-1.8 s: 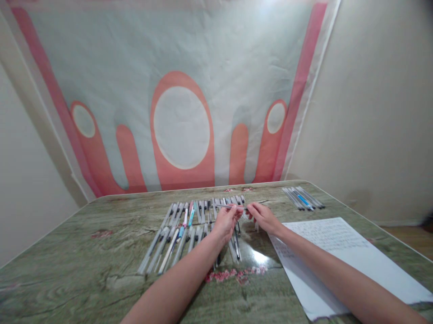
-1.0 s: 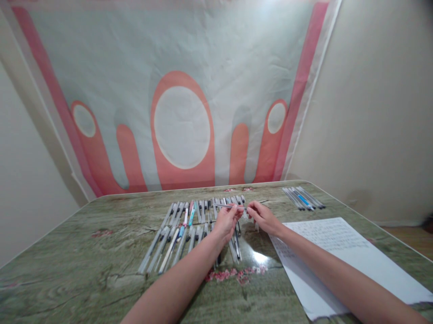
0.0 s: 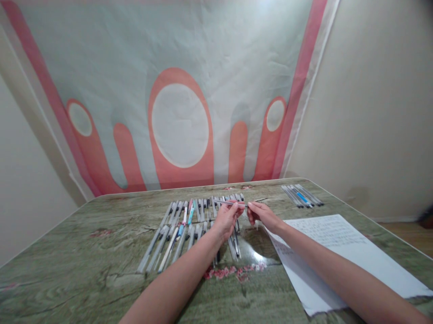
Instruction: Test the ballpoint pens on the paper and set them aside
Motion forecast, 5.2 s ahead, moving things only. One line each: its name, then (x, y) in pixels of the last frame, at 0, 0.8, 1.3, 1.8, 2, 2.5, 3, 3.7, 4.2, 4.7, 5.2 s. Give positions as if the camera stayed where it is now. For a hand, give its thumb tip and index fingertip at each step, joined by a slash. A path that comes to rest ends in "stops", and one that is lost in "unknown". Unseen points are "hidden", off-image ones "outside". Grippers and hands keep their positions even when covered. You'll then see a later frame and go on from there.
clear ballpoint pen with black end: (235, 203) (268, 196) (327, 227) (330, 232) (329, 232) (328, 232) (328, 232) (332, 223) (286, 200) (284, 205) (281, 210)
translucent pen cap: (256, 224) (256, 224) (256, 224) (256, 224) (256, 224) (256, 224) (256, 224) (256, 224) (256, 224) (254, 220) (256, 214)
left hand: (239, 203)/(237, 203) (304, 277)/(292, 243) (303, 269)/(290, 238) (301, 266)/(290, 235) (301, 265)/(288, 234) (301, 266)/(286, 234) (301, 265)/(285, 234) (302, 266)/(285, 233) (304, 267)/(287, 238) (253, 225)/(254, 226) (258, 214)/(258, 217)
right hand: (250, 203)/(250, 215) (278, 186)/(264, 194) (312, 224)/(308, 224) (312, 232)/(315, 238) (311, 233)/(315, 238) (312, 234)/(314, 239) (312, 234)/(314, 239) (312, 222)/(314, 228) (287, 195)/(283, 197) (280, 199)/(278, 200) (272, 205)/(269, 202)

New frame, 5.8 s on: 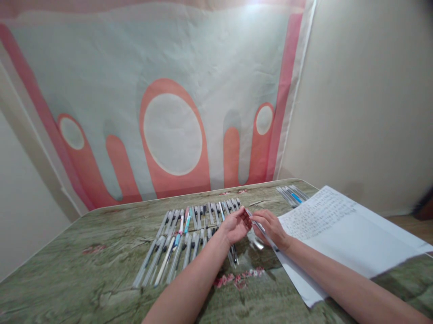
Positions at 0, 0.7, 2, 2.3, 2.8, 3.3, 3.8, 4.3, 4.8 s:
clear ballpoint pen with black end: (264, 233) (264, 233) (264, 233) (263, 233) (264, 234) (263, 234) (264, 236) (264, 236) (266, 217)
left hand: (242, 207)/(248, 212) (244, 207)/(247, 212) (244, 207)/(247, 211) (245, 208)/(247, 211) (245, 210)/(246, 212) (245, 210)/(247, 211) (246, 211)/(247, 212) (245, 210)/(247, 212) (254, 232)/(256, 232)
right hand: (256, 226)/(249, 221) (255, 224)/(250, 220) (255, 226)/(250, 221) (255, 225)/(250, 220) (255, 227)/(249, 222) (255, 227)/(250, 222) (256, 227)/(250, 222) (255, 227)/(250, 222) (260, 215)/(257, 207)

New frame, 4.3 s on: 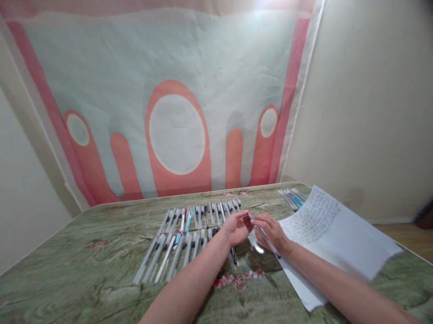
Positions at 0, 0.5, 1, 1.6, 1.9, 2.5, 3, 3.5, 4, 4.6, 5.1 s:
clear ballpoint pen with black end: (265, 238) (267, 219) (263, 222) (258, 227) (259, 226) (261, 227) (262, 229) (265, 205) (275, 198) (278, 200) (278, 200)
translucent pen cap: hidden hidden hidden (240, 209) (241, 208) (243, 209) (247, 211) (255, 195) (273, 194) hidden hidden
left hand: (247, 212)/(249, 213) (255, 233)/(257, 234) (250, 230)/(253, 227) (241, 208)/(237, 206) (243, 207)/(240, 207) (246, 209)/(243, 208) (248, 210)/(245, 208) (281, 249)/(275, 234) (293, 274)/(274, 240) (293, 273)/(273, 244) unknown
right hand: (257, 229)/(251, 223) (262, 216)/(259, 208) (259, 222)/(256, 214) (259, 232)/(250, 223) (259, 231)/(250, 223) (260, 232)/(251, 223) (261, 232)/(251, 226) (267, 209)/(264, 207) (281, 201)/(279, 197) (263, 201)/(262, 200) (242, 208)/(243, 208)

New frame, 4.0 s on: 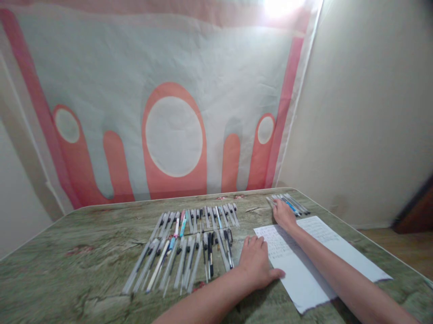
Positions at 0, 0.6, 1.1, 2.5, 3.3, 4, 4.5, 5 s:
clear ballpoint pen with black end: (237, 212) (237, 212) (237, 211) (242, 212) (233, 204) (216, 202) (222, 204) (227, 202)
right hand: (276, 206)/(274, 202) (259, 205)/(258, 204) (238, 213)/(239, 213) (245, 221)/(245, 218) (248, 224)/(248, 223) (241, 217)/(240, 223) (237, 208)/(236, 205) (245, 205)/(244, 205)

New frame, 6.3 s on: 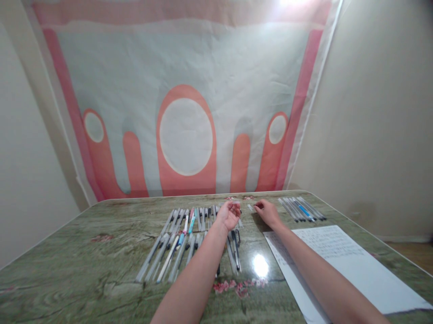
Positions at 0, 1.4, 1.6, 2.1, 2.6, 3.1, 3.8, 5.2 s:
clear ballpoint pen with black end: (233, 202) (231, 201) (231, 201) (231, 201) (231, 201) (231, 201) (263, 218) (326, 243)
left hand: (234, 202)/(234, 203) (237, 200)/(236, 201) (237, 199)/(236, 201) (237, 200)/(237, 201) (238, 201)/(237, 202) (237, 200)/(236, 202) (266, 217)/(267, 224) unknown
right hand: (255, 207)/(256, 207) (244, 201)/(245, 210) (243, 204)/(244, 208) (244, 202)/(245, 209) (244, 203)/(245, 209) (243, 205)/(246, 210) (263, 217)/(253, 212) (315, 244)/(318, 251)

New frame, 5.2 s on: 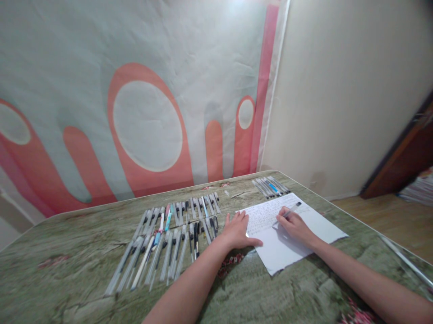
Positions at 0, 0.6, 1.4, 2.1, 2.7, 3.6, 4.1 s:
clear ballpoint pen with black end: (288, 213) (290, 209) (247, 192) stops
right hand: (279, 217)/(282, 221) (280, 211)/(282, 216) (247, 187)/(245, 188) stops

